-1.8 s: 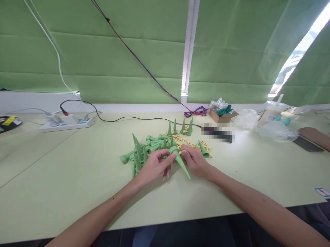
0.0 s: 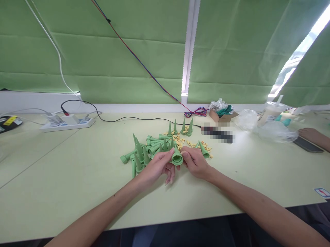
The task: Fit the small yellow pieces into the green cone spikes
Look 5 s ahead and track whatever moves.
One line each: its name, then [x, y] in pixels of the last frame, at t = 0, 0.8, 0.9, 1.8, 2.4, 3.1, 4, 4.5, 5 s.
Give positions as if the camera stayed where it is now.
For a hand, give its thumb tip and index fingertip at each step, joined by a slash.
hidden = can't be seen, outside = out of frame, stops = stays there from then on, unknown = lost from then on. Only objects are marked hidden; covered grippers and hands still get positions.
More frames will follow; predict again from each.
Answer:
green cone spike: [177, 157] [175, 153] [175, 153] [175, 154] [175, 151] [174, 152] [174, 152] [174, 152] [174, 148]
small yellow valve body: [181, 154] [180, 154] [180, 154] [179, 152] [178, 160] [176, 162] [176, 162] [177, 162] [178, 158]
left hand: [176, 149]/[177, 168] [178, 158]/[171, 162] [177, 157]/[170, 163] [174, 156]/[175, 162] [176, 153]/[178, 159] [176, 154]/[175, 164] [177, 154]/[176, 164] [176, 151]/[180, 158] [176, 155]/[178, 152]
right hand: [183, 152]/[186, 163] [180, 153]/[186, 161] [180, 154]/[186, 161] [179, 153]/[188, 161] [172, 163]/[186, 166] [170, 164]/[183, 167] [169, 166]/[182, 168] [169, 165]/[185, 169] [174, 159]/[185, 168]

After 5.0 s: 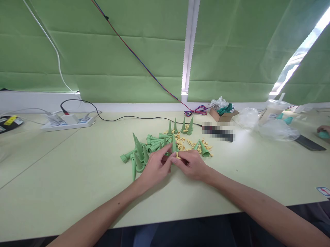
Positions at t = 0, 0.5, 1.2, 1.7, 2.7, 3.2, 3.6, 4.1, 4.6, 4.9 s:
green cone spike: [174, 148] [173, 165] [175, 176] [175, 169] stops
small yellow valve body: [178, 157] [181, 171] [180, 173] [181, 169] stops
left hand: [176, 154]/[178, 152] [176, 166]/[177, 163] [180, 161]/[174, 174] [186, 176]/[179, 170] [177, 158]/[174, 162] stops
right hand: [174, 158]/[185, 167] [187, 145]/[192, 159] [183, 148]/[191, 160] [182, 147]/[190, 161] [187, 138]/[185, 137] [190, 144]/[183, 138] [189, 144]/[182, 141] [187, 144]/[182, 141] [187, 143]/[183, 143] [187, 143]/[183, 144]

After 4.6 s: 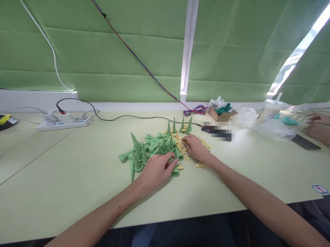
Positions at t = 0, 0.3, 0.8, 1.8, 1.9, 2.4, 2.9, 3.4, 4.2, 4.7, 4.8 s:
small yellow pin: hidden hidden [197, 131] [175, 143] [174, 145] [173, 148] [172, 149] [172, 148] [172, 150] [175, 143] [174, 144]
left hand: [176, 160]/[176, 162] [176, 159]/[175, 162] [176, 160]/[175, 163] [170, 149]/[170, 154] [171, 149]/[170, 154] [171, 150]/[171, 154] [169, 148]/[168, 153] [169, 148]/[169, 154] [170, 148]/[169, 157] [174, 154]/[170, 163] [176, 159]/[172, 165]
right hand: [186, 143]/[182, 142] [186, 143]/[182, 143] [197, 132]/[196, 131] [178, 147]/[173, 144] [178, 150]/[173, 146] [176, 152]/[172, 149] [175, 152]/[171, 150] [177, 151]/[172, 151] [176, 151]/[172, 152] [180, 144]/[176, 146] [180, 144]/[176, 146]

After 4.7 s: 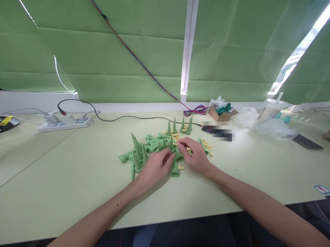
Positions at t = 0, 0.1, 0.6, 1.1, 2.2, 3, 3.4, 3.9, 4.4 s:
green cone spike: [175, 168] [175, 168] [176, 171] [176, 174] [167, 153] [163, 143] [164, 143] [166, 145] [166, 146]
small yellow valve body: [181, 168] [181, 168] [182, 169] [182, 172] [174, 152] [171, 147] [172, 147] [173, 150] [174, 151]
small yellow pin: [175, 144] [175, 144] [174, 145] [174, 146] [182, 140] [177, 145] [177, 147] [176, 149] [176, 150]
left hand: [174, 155]/[171, 163] [177, 160]/[172, 166] [179, 167]/[177, 169] [179, 170]/[180, 173] [172, 155]/[173, 147] [169, 151]/[171, 142] [169, 152]/[172, 142] [172, 152]/[165, 137] [173, 152]/[171, 151]
right hand: [180, 145]/[177, 147] [180, 145]/[177, 147] [179, 146]/[176, 148] [179, 147]/[176, 148] [186, 142]/[182, 143] [183, 146]/[180, 148] [182, 147]/[178, 149] [179, 149]/[176, 151] [179, 150]/[175, 152]

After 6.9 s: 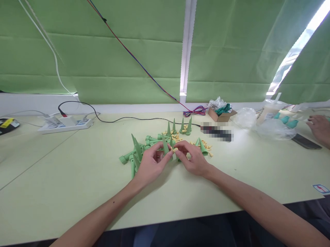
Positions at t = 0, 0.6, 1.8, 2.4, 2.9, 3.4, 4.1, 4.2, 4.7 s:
right hand: [177, 152]/[175, 150] [177, 151]/[183, 159] [177, 151]/[179, 157] [177, 148]/[185, 158] [176, 152]/[174, 153] [177, 149]/[184, 158] [176, 152]/[175, 154] [176, 152]/[176, 155] [177, 151]/[184, 159]

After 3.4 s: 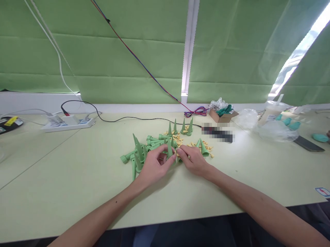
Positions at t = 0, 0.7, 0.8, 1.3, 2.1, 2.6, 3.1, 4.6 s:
right hand: [178, 150]/[185, 159] [177, 153]/[176, 154] [177, 152]/[177, 155] [178, 151]/[185, 160] [178, 152]/[177, 155] [178, 152]/[180, 158] [178, 152]/[176, 151] [179, 151]/[179, 152]

